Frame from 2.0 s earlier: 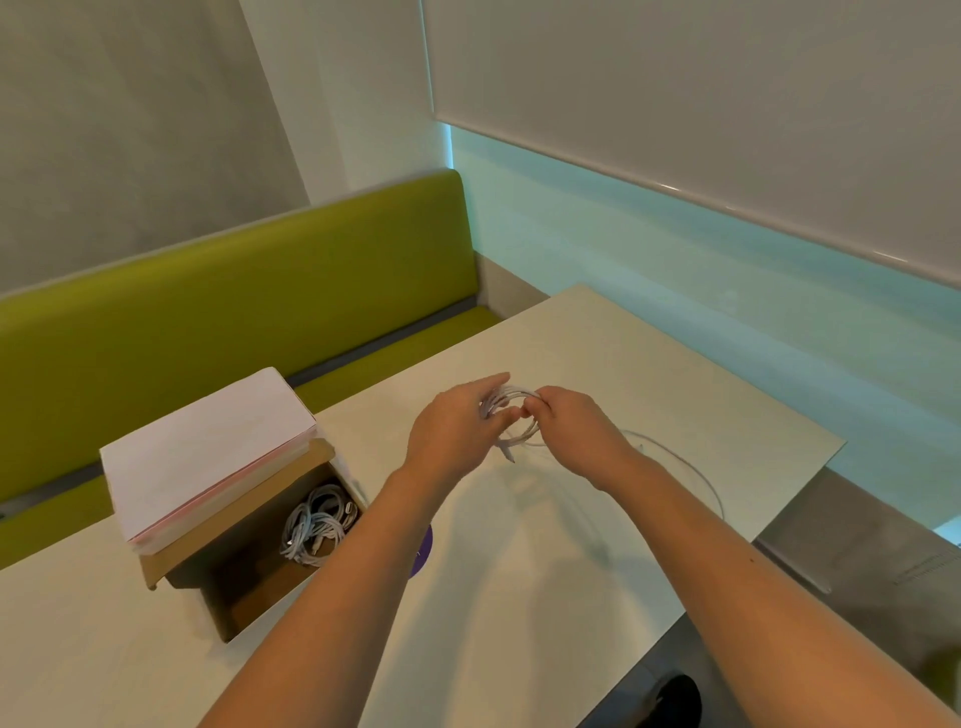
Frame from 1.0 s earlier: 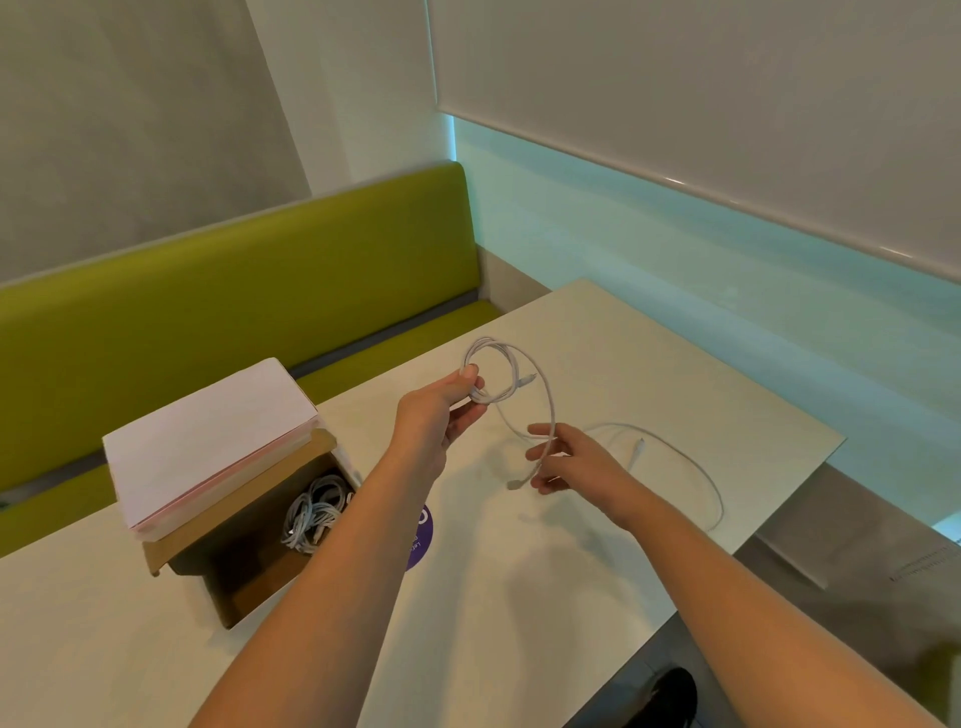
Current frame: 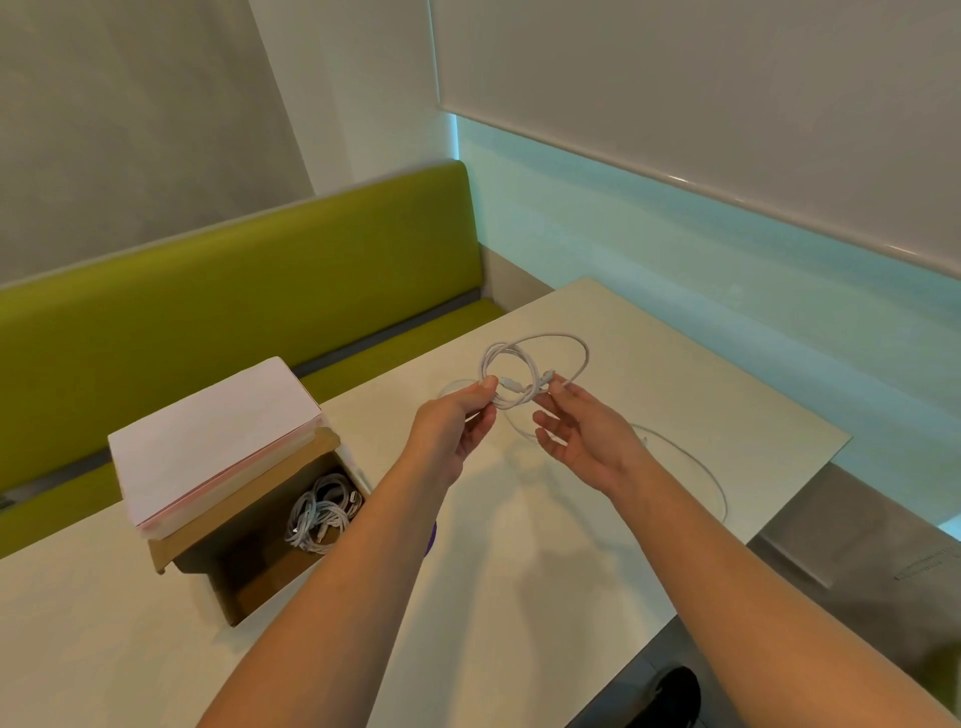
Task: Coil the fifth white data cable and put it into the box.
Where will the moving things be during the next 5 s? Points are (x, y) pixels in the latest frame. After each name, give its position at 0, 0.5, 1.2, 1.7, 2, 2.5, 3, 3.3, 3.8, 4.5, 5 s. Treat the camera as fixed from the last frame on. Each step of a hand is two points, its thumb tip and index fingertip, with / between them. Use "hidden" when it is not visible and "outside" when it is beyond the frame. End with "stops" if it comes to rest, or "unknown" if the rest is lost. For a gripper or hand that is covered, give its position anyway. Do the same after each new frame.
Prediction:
white data cable: (515, 371) (520, 367) (517, 397) (504, 425) (497, 416) (474, 392) (502, 411) (513, 400) (508, 393) (503, 390) (518, 406)
left hand: (499, 383)/(499, 388) (501, 377)/(502, 380) (504, 358)/(522, 389) (514, 395)/(524, 414) (494, 389)/(506, 398) (450, 371)/(471, 364) (480, 383)/(502, 382) (488, 373)/(506, 372) (485, 374)/(489, 377) (476, 383)/(480, 379) (489, 402)/(498, 398)
right hand: (550, 384)/(538, 378) (527, 382)/(499, 385) (524, 422)/(522, 429) (522, 447)/(519, 428) (527, 438)/(528, 420) (557, 442)/(559, 433) (531, 411)/(535, 429) (551, 394)/(552, 410) (556, 406)/(550, 412) (544, 415)/(540, 415) (550, 397)/(535, 398)

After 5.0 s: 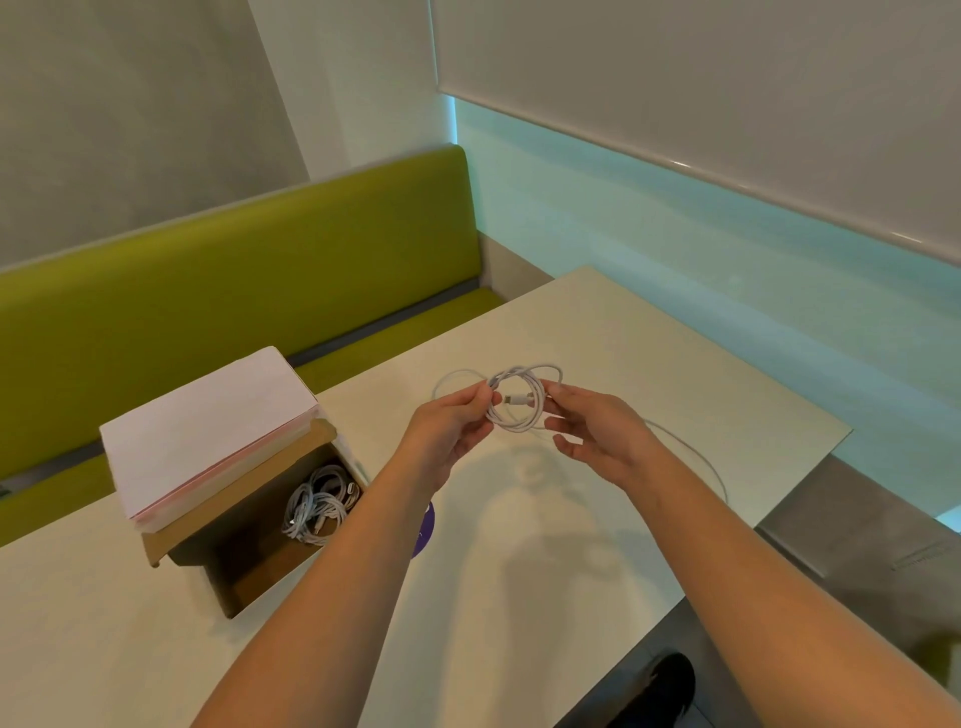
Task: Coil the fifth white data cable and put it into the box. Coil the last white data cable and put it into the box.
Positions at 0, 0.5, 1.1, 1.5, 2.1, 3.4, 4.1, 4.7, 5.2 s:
white data cable: (518, 398) (519, 385) (511, 387) (527, 381) (507, 399) (400, 488) (299, 525) (303, 531) (290, 525)
left hand: (489, 394)/(498, 390) (493, 383)/(493, 371) (483, 374)/(485, 363) (515, 387)/(513, 412) (493, 379)/(501, 368) (389, 454)/(398, 447) (269, 521)/(270, 516) (277, 513)/(282, 509) (312, 538)/(271, 514)
right hand: (550, 389)/(535, 390) (511, 408)/(505, 410) (528, 451)/(514, 424) (559, 394)/(554, 412) (538, 393)/(529, 384) (398, 471)/(413, 443) (315, 513)/(309, 490) (303, 506)/(312, 495) (295, 525)/(302, 521)

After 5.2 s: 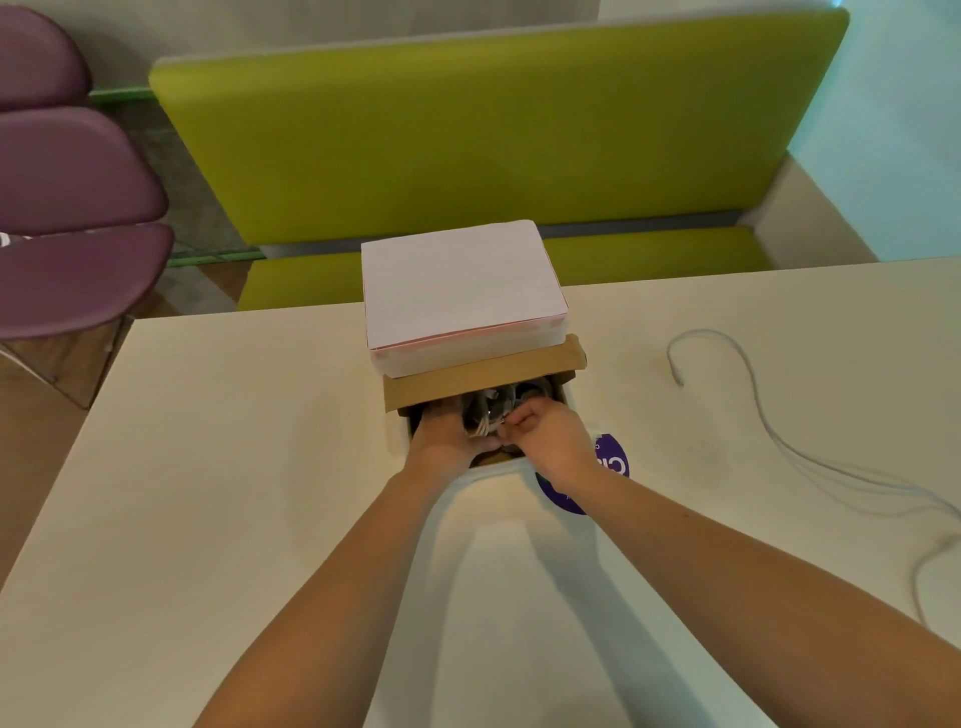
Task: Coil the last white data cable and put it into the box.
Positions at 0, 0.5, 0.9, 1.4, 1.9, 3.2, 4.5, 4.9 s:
white data cable: (485, 416) (510, 423) (494, 416) stops
white data cable: (818, 462) (818, 462) (818, 462) (759, 456) (776, 422) (814, 400) (736, 409) (857, 376)
left hand: (504, 442)/(471, 395) (508, 425)/(488, 386) (626, 430)/(620, 425) (764, 450)/(776, 454) (808, 451)/(799, 423) (815, 366)/(824, 388) (905, 361)/(907, 336) (913, 412)/(935, 471)
right hand: (498, 425)/(505, 424) (549, 406)/(541, 404) (684, 426)/(679, 425) (831, 478)/(825, 457) (931, 437)/(918, 433) outside/(957, 478) (881, 477)/(858, 509) outside

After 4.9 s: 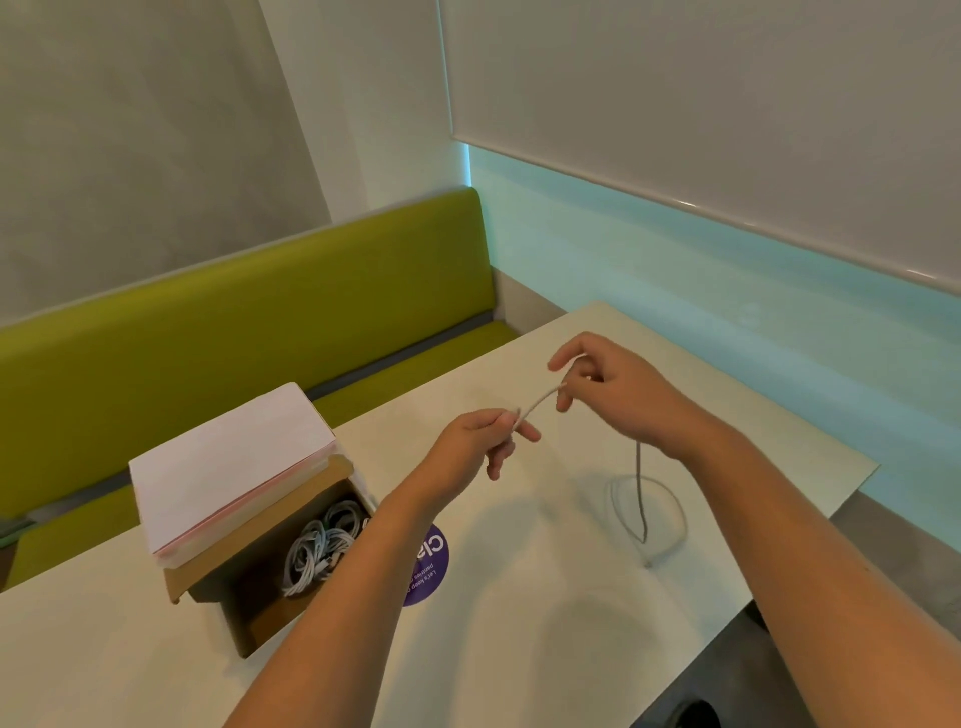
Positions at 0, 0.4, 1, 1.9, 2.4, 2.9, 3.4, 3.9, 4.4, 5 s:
white data cable: (547, 396) (532, 368) (495, 419) (544, 402) (525, 389) (509, 411) (515, 417) (540, 426) (533, 436) (539, 449)
left hand: (511, 410)/(538, 438) (489, 360)/(524, 365) (457, 349)/(473, 334) (520, 394)/(550, 435) (491, 362)/(524, 351) (487, 359)/(516, 350) (528, 415)/(537, 432) (521, 431)/(535, 465) (515, 395)/(513, 428) (523, 407)/(535, 441)
right hand: (569, 378)/(549, 368) (547, 375)/(543, 384) (516, 458)/(524, 483) (566, 381)/(576, 390) (557, 414)/(549, 422) (528, 439)/(525, 456) (542, 441)/(576, 471) (574, 395)/(562, 413) (548, 418)/(544, 446) (556, 432)/(566, 457)

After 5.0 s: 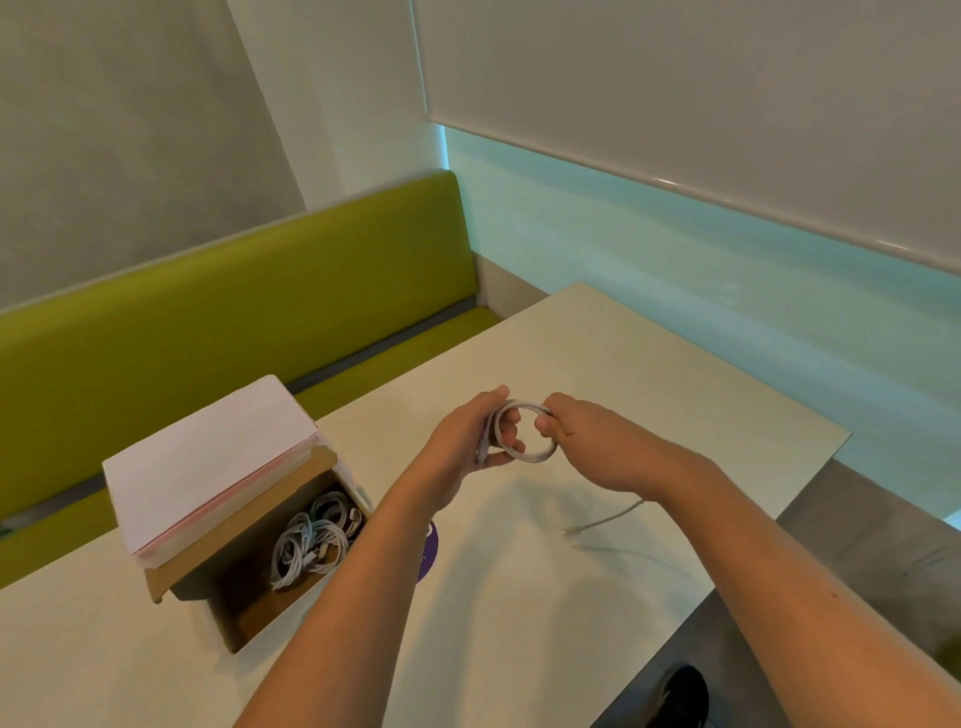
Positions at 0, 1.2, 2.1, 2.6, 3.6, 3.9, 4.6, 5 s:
white data cable: (522, 431) (539, 414) (532, 394) (536, 389) (535, 399) (534, 400) (507, 386) (490, 375)
left hand: (506, 389)/(519, 424) (498, 399)/(512, 393) (508, 394)/(531, 390) (501, 408)/(514, 401) (527, 397)/(534, 378) (522, 395)/(523, 407) (485, 387)/(492, 388) (470, 376)/(474, 382)
right hand: (539, 413)/(550, 437) (559, 395)/(557, 426) (562, 380)/(554, 412) (569, 372)/(561, 401) (567, 375)/(559, 407) (564, 374)/(553, 408) (558, 437)/(552, 435) (574, 480)/(565, 478)

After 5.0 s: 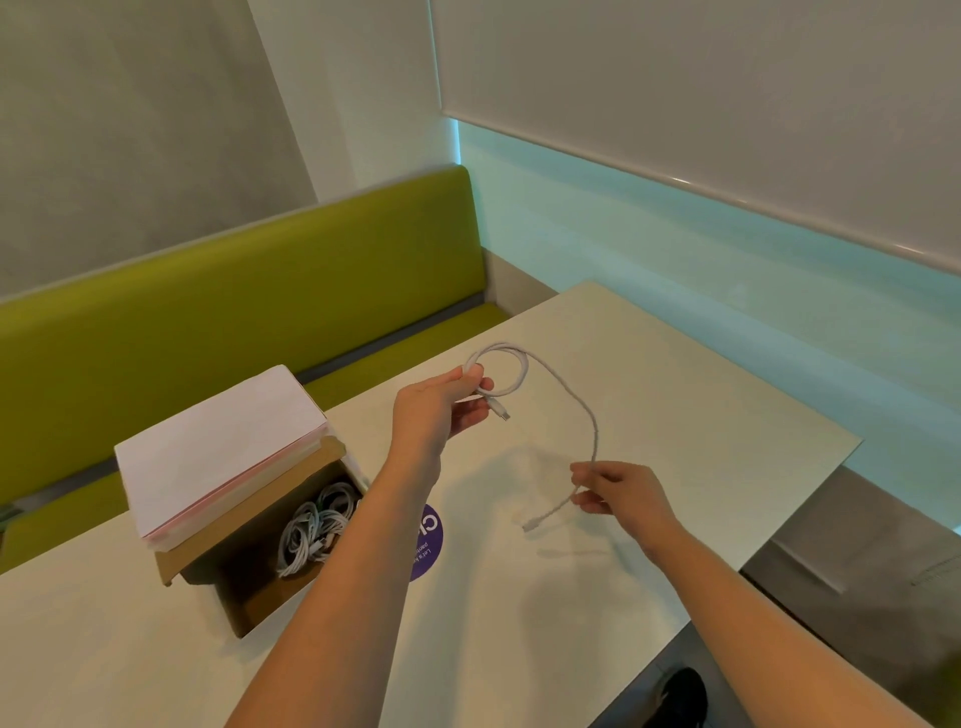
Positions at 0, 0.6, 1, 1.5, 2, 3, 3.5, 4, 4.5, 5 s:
white data cable: (500, 371) (528, 393) (539, 391) (520, 368) (493, 341) (531, 367) (514, 364) (524, 373) (535, 383) (528, 410)
left hand: (481, 371)/(484, 377) (510, 394)/(508, 403) (522, 388)/(519, 387) (502, 366)/(495, 363) (472, 331)/(467, 323) (514, 369)/(511, 355) (499, 357)/(490, 347) (509, 371)/(508, 361) (516, 386)/(528, 398) (518, 390)/(524, 396)
right hand: (581, 478)/(572, 475) (613, 389)/(598, 383) (557, 385)/(540, 388) (525, 444)/(527, 414) (563, 506)/(562, 492) (521, 378)/(514, 401) (525, 442)/(526, 411) (542, 373)/(540, 368) (554, 370)/(555, 385) (537, 405)/(535, 404)

